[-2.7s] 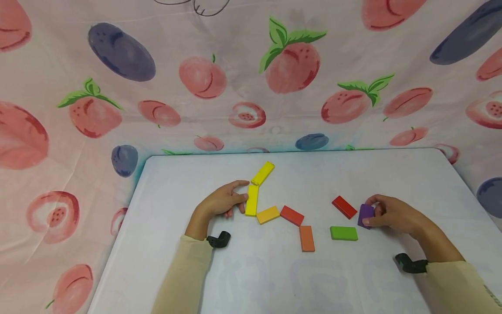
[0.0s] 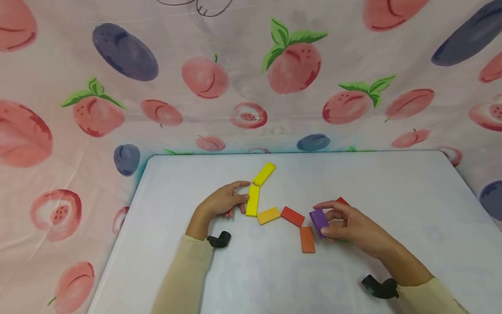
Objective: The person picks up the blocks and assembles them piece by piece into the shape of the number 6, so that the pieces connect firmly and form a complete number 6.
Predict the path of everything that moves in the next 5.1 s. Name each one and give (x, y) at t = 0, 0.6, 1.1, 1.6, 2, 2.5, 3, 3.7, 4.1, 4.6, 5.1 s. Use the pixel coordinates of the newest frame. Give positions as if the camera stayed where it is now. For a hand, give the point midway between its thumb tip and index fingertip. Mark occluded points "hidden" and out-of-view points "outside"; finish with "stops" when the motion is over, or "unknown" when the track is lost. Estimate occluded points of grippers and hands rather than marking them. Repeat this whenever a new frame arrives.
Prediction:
purple block: (320, 223) (309, 229) (298, 232) (288, 238) (281, 243) (271, 252) (270, 253) (274, 256) (274, 256) (274, 256) (281, 256)
right hand: (318, 219) (308, 225) (299, 228) (293, 238) (286, 243) (275, 252) (273, 254) (277, 258) (272, 250) (277, 256) (284, 256)

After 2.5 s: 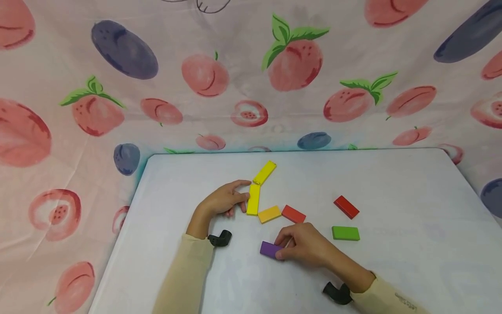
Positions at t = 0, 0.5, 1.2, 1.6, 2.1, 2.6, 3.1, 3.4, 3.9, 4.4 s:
purple block: (272, 251) (271, 252) (276, 255) (275, 255) (276, 256) (283, 255) (287, 254) (289, 254) stops
right hand: (276, 251) (274, 253) (278, 257) (273, 249) (278, 256) (285, 255) (290, 255) (292, 255) stops

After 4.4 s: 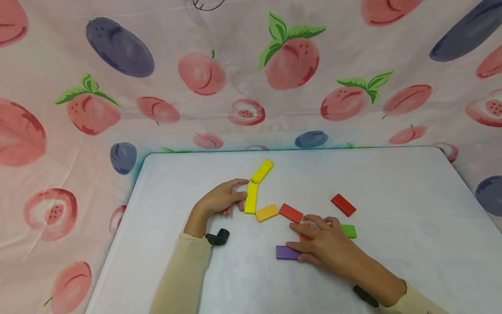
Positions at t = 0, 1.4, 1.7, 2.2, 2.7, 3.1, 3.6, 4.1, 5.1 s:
right hand: (292, 253) (298, 255) (298, 256) (301, 252) (300, 256) (300, 256) (300, 254) (303, 246) (338, 207)

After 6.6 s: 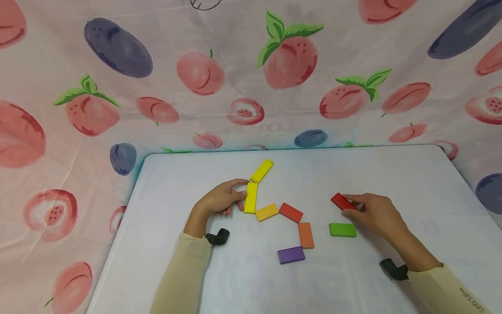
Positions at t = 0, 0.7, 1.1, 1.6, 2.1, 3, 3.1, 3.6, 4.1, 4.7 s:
red block: (343, 203) (343, 204) (343, 204) (337, 205) (327, 206) (307, 213) (304, 214) (289, 223) (276, 231) (267, 240)
right hand: (345, 205) (345, 205) (344, 205) (338, 207) (328, 209) (306, 216) (304, 217) (291, 224) (277, 235) (267, 241)

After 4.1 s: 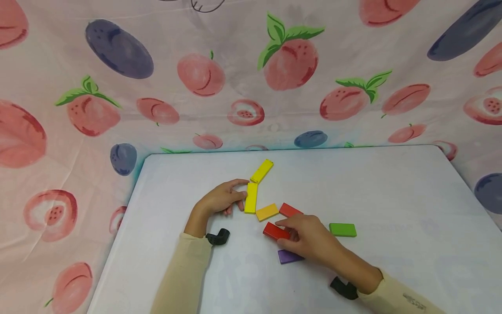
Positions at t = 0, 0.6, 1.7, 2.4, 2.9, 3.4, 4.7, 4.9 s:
red block: (276, 232) (267, 241) (264, 245) stops
right hand: (277, 235) (267, 241) (261, 244) (263, 241) (263, 243) (263, 244) (265, 241) (266, 240)

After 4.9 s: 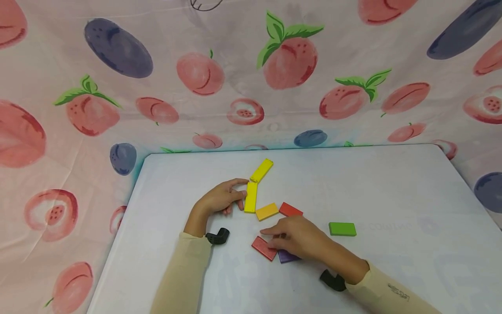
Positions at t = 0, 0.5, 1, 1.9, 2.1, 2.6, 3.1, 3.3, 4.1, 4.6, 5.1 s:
green block: (343, 229) (343, 229) (343, 229) (342, 229) (342, 229) (341, 224) (340, 223) (340, 223) (325, 217) (303, 220) (278, 224)
right hand: (266, 240) (290, 228) (322, 221) (340, 229) (340, 230) (340, 226) (339, 226) (339, 226) (327, 220) (304, 221) (281, 226)

